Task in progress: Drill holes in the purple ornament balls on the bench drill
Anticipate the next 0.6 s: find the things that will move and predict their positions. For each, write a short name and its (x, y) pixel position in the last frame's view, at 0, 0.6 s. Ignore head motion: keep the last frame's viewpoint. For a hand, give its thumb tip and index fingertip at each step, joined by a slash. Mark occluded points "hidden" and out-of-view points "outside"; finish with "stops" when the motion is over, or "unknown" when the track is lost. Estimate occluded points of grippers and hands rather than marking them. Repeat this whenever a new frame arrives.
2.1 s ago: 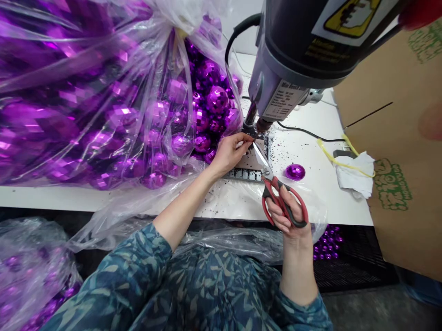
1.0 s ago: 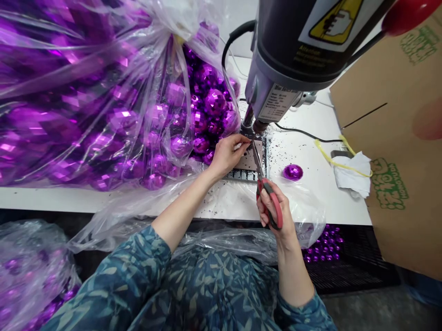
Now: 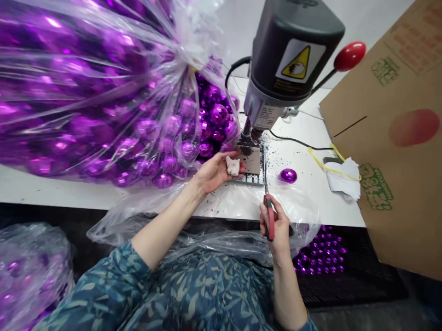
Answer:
red-handled scissors: (268, 206) (267, 215)
small white wad: (233, 166) (237, 148)
left hand: (229, 152)/(238, 155) (239, 150)/(235, 142)
right hand: (260, 205)/(263, 194) (256, 213)/(262, 198)

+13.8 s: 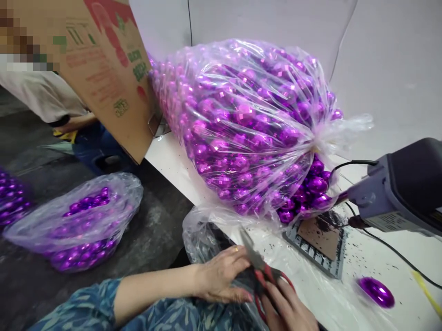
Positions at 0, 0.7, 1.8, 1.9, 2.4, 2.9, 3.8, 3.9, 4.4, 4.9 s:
red-handled scissors: (262, 272) outside (418, 257) (427, 260) (426, 264) stops
open clear plastic bag: (221, 244) (221, 244) (221, 244) (221, 244) (221, 244) (221, 244) (244, 278) (240, 280) (249, 285) (249, 285)
left hand: (252, 307)/(260, 263) (244, 263)/(251, 258) (252, 236)/(266, 235) (251, 235)/(266, 235) (254, 220)/(269, 220) (231, 198)/(227, 176) (208, 282)/(203, 293) (206, 292)/(197, 301) (297, 255)/(304, 256) (286, 218)/(288, 213)
right hand: (271, 294)/(269, 282) outside (419, 254)/(429, 256) (420, 252)/(429, 253) (411, 305)/(407, 297) (277, 230)/(291, 215) outside outside (296, 319)/(287, 296) outside

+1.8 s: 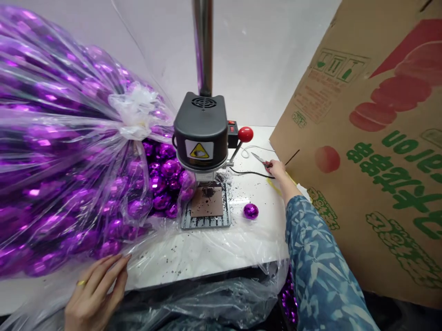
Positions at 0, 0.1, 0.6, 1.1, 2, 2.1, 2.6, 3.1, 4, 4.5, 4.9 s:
purple ornament ball: (251, 211) (251, 211) (251, 211) (251, 211) (251, 211) (251, 211) (251, 211) (251, 211) (207, 241) (67, 267) outside
large tied bag of purple ornaments: (79, 156) (79, 156) (79, 156) (79, 156) (79, 156) (79, 156) (79, 156) (79, 156) (79, 156) (79, 156) outside
open clear plastic bag: (186, 294) (186, 294) (186, 294) (186, 294) (175, 287) (169, 296) stops
left hand: (127, 262)/(134, 251) (125, 261)/(134, 250) (110, 248)/(115, 238) (29, 260)/outside outside outside (156, 250)/(167, 242) (162, 209)/(170, 201) (213, 262)/(211, 226) (104, 256)/(44, 253) (82, 230)/(39, 214)
right hand: (265, 163)/(270, 160) (264, 162)/(268, 159) (248, 207)/(250, 201) (145, 234)/(145, 211) outside/(216, 327) outside (171, 312)/(171, 290) (271, 239)/(271, 238) (204, 240)/(206, 226) (170, 218)/(180, 196) (157, 200)/(173, 179)

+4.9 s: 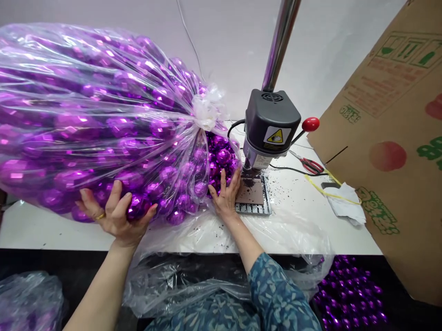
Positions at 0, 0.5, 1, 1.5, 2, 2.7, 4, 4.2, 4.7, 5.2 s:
purple ornament ball: (137, 207) (140, 196) (139, 208) (235, 199) (242, 194) (242, 185) stops
large tied bag of purple ornaments: (114, 129) (124, 124) (130, 128) (149, 140) stops
drill lever with red knob: (311, 124) (311, 124) (311, 124) (311, 124) (311, 124) (311, 124) (305, 126) (301, 128) (299, 126) (298, 128)
left hand: (178, 199)/(155, 184) (160, 195)/(130, 188) (160, 206)/(130, 198) (229, 184)/(238, 188) (242, 189)/(240, 185) (241, 185)/(238, 177) (247, 193)/(241, 182) stops
right hand: (208, 186)/(220, 169) (205, 172)/(217, 158) (209, 175)/(221, 161) (246, 208)/(244, 199) (288, 202)/(285, 196) (315, 168)/(313, 164) (305, 94)/(307, 117) (311, 84)/(299, 120) (308, 82)/(300, 118) (307, 87)/(300, 119)

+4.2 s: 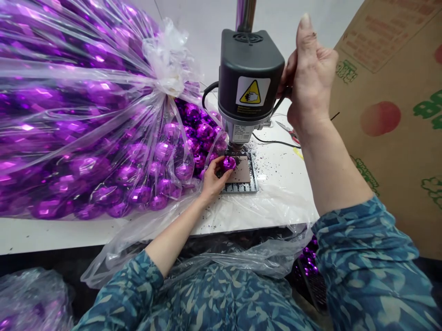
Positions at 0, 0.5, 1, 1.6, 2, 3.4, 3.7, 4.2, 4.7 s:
right hand: (305, 1)/(286, 69) outside/(288, 66) (298, 11)/(288, 66) (300, 21)/(288, 73) (304, 15)/(289, 71) (304, 19)/(288, 74) stops

